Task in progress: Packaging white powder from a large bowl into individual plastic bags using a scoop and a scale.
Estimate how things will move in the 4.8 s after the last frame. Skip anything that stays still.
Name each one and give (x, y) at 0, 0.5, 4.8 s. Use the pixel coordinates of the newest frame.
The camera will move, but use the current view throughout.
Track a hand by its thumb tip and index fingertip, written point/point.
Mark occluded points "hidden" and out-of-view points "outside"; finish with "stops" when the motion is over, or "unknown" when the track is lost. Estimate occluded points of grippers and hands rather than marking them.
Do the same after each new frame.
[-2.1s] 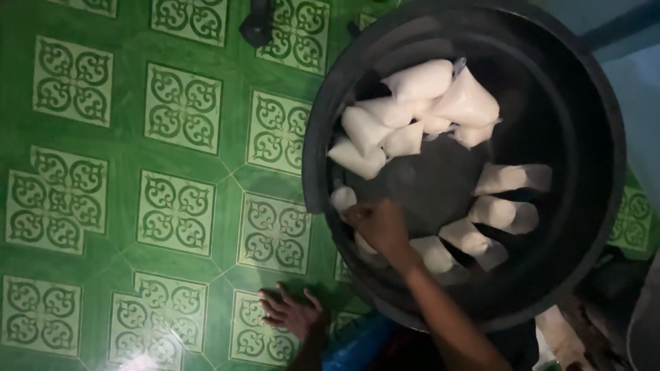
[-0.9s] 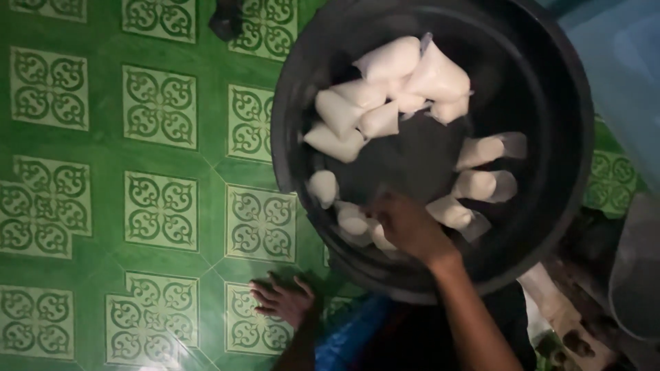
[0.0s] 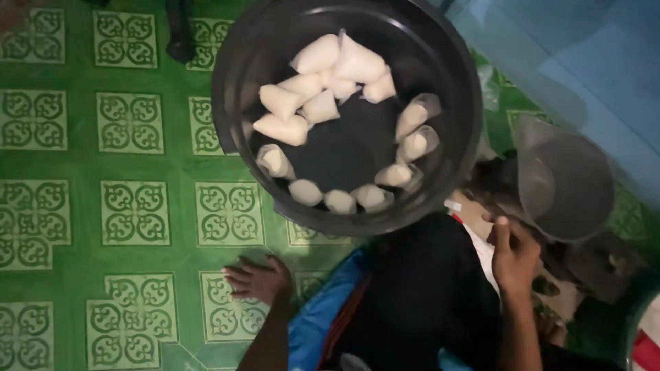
right hand: (504, 216)/(485, 219) (508, 281)/(490, 295) outside

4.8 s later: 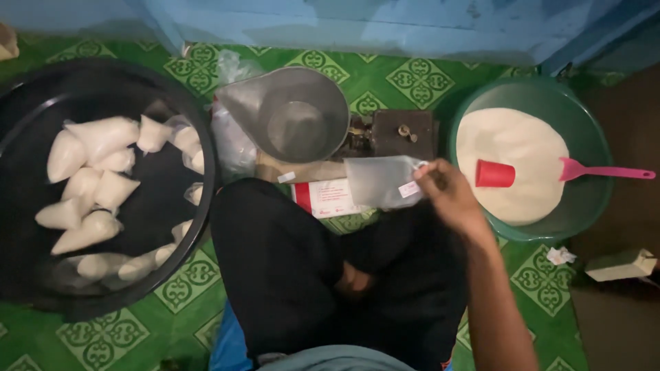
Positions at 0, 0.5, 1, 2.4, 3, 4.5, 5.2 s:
clear plastic bag: (384, 181) (385, 211) (368, 201) (403, 189) (406, 181) (500, 172) (506, 161)
right hand: (415, 175)/(417, 174) (414, 191)/(424, 180) (403, 184)/(413, 176) (440, 180)/(456, 171) (438, 179)/(484, 161) (510, 175)/(508, 173) (518, 163)/(514, 159)

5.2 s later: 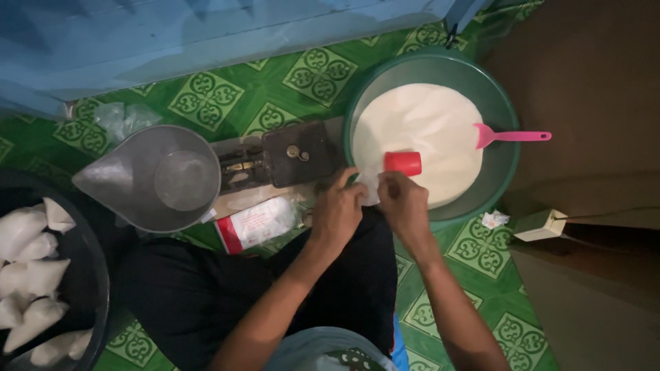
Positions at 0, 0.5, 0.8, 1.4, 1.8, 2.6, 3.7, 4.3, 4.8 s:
clear plastic bag: (369, 185) (372, 180) (370, 174) (373, 171) (368, 164) (373, 159) (397, 148) (401, 144) (403, 140)
red plastic cup: (402, 163) (402, 163) (402, 163) (402, 163) (401, 162) (417, 153) (435, 142) (436, 137) (437, 134)
left hand: (358, 197)/(365, 196) (362, 186)/(366, 169) (361, 181)/(361, 163) (360, 181)/(364, 160) (353, 173)/(356, 155) (365, 162)/(367, 144) (392, 150)/(393, 133) (401, 151)/(399, 133) (405, 148)/(401, 128)
right hand: (383, 182)/(381, 177) (373, 181)/(375, 172) (373, 183)/(372, 164) (382, 170)/(382, 157) (383, 173)/(416, 159) (396, 157)/(421, 153) (431, 145)/(459, 138) (417, 146)/(458, 123) (415, 147)/(462, 122)

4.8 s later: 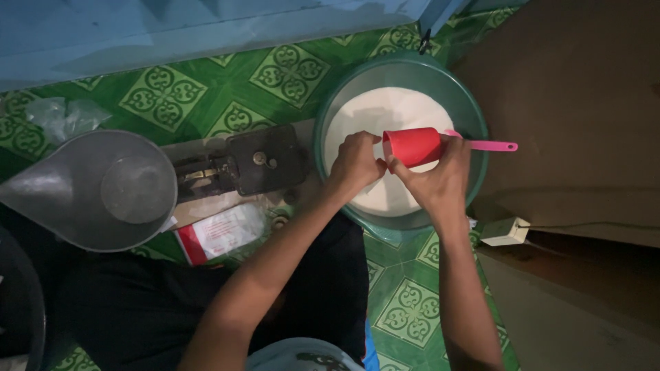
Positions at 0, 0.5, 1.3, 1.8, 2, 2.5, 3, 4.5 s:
clear plastic bag: (378, 153) (379, 152) (381, 149) (377, 149) (374, 150) (374, 157) (360, 161) (372, 154)
red plastic cup: (412, 147) (412, 146) (414, 144) (409, 142) (405, 142) (419, 145) (406, 166) (412, 149)
left hand: (380, 161)/(377, 139) (382, 161)/(378, 138) (384, 159)/(380, 136) (382, 158)/(379, 137) (382, 160)/(382, 141) (369, 165)/(373, 142) (354, 170)/(358, 146) (373, 164)/(373, 139)
right hand: (391, 164)/(439, 140) (388, 165)/(440, 138) (389, 164)/(443, 136) (383, 163)/(438, 131) (381, 166)/(433, 130) (409, 154)/(445, 142) (387, 169)/(421, 167) (397, 162)/(438, 145)

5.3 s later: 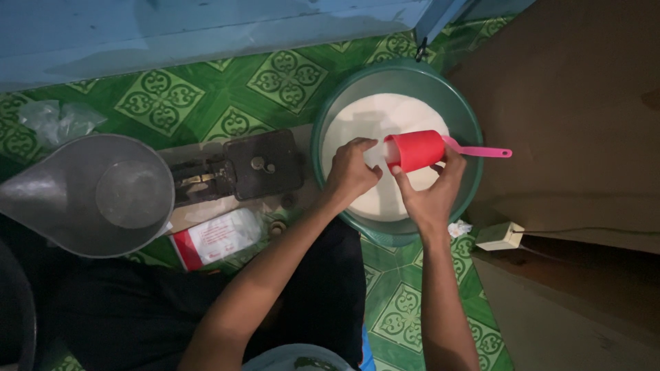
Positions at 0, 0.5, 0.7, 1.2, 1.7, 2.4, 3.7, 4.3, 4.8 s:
right hand: (390, 169)/(440, 142) (390, 169)/(444, 137) (390, 169)/(446, 137) (388, 169)/(444, 136) (383, 171)/(439, 135) (405, 161)/(447, 143) (419, 167)/(434, 159) (389, 174)/(441, 145) (388, 173)/(443, 143)

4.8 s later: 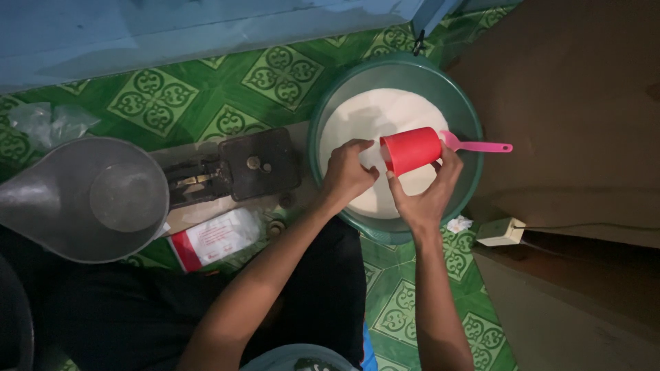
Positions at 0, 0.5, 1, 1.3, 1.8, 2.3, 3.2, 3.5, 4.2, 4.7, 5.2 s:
clear plastic bag: (371, 158) (372, 158) (371, 160) (370, 163) (367, 171) (362, 176) (80, 232) (98, 210) (150, 195) (127, 201) (140, 197)
red plastic cup: (410, 150) (410, 150) (411, 150) (412, 152) (400, 178) (386, 189) stops
left hand: (373, 168)/(371, 143) (375, 168)/(371, 143) (375, 169)/(370, 144) (370, 174)/(369, 149) (364, 179)/(367, 153) (355, 182)/(359, 155) (55, 219)/(57, 196) (76, 212)/(84, 193) (127, 208)/(134, 194) (118, 215)/(114, 188) (119, 210)/(123, 206)
right hand: (385, 172)/(442, 141) (384, 173)/(442, 139) (385, 171)/(442, 140) (417, 157)/(431, 155) (392, 180)/(426, 164) (377, 180)/(384, 169) (81, 217)/(98, 204) (117, 186)/(130, 189) (177, 192)/(181, 188) (143, 192)/(145, 177) (157, 176)/(159, 167)

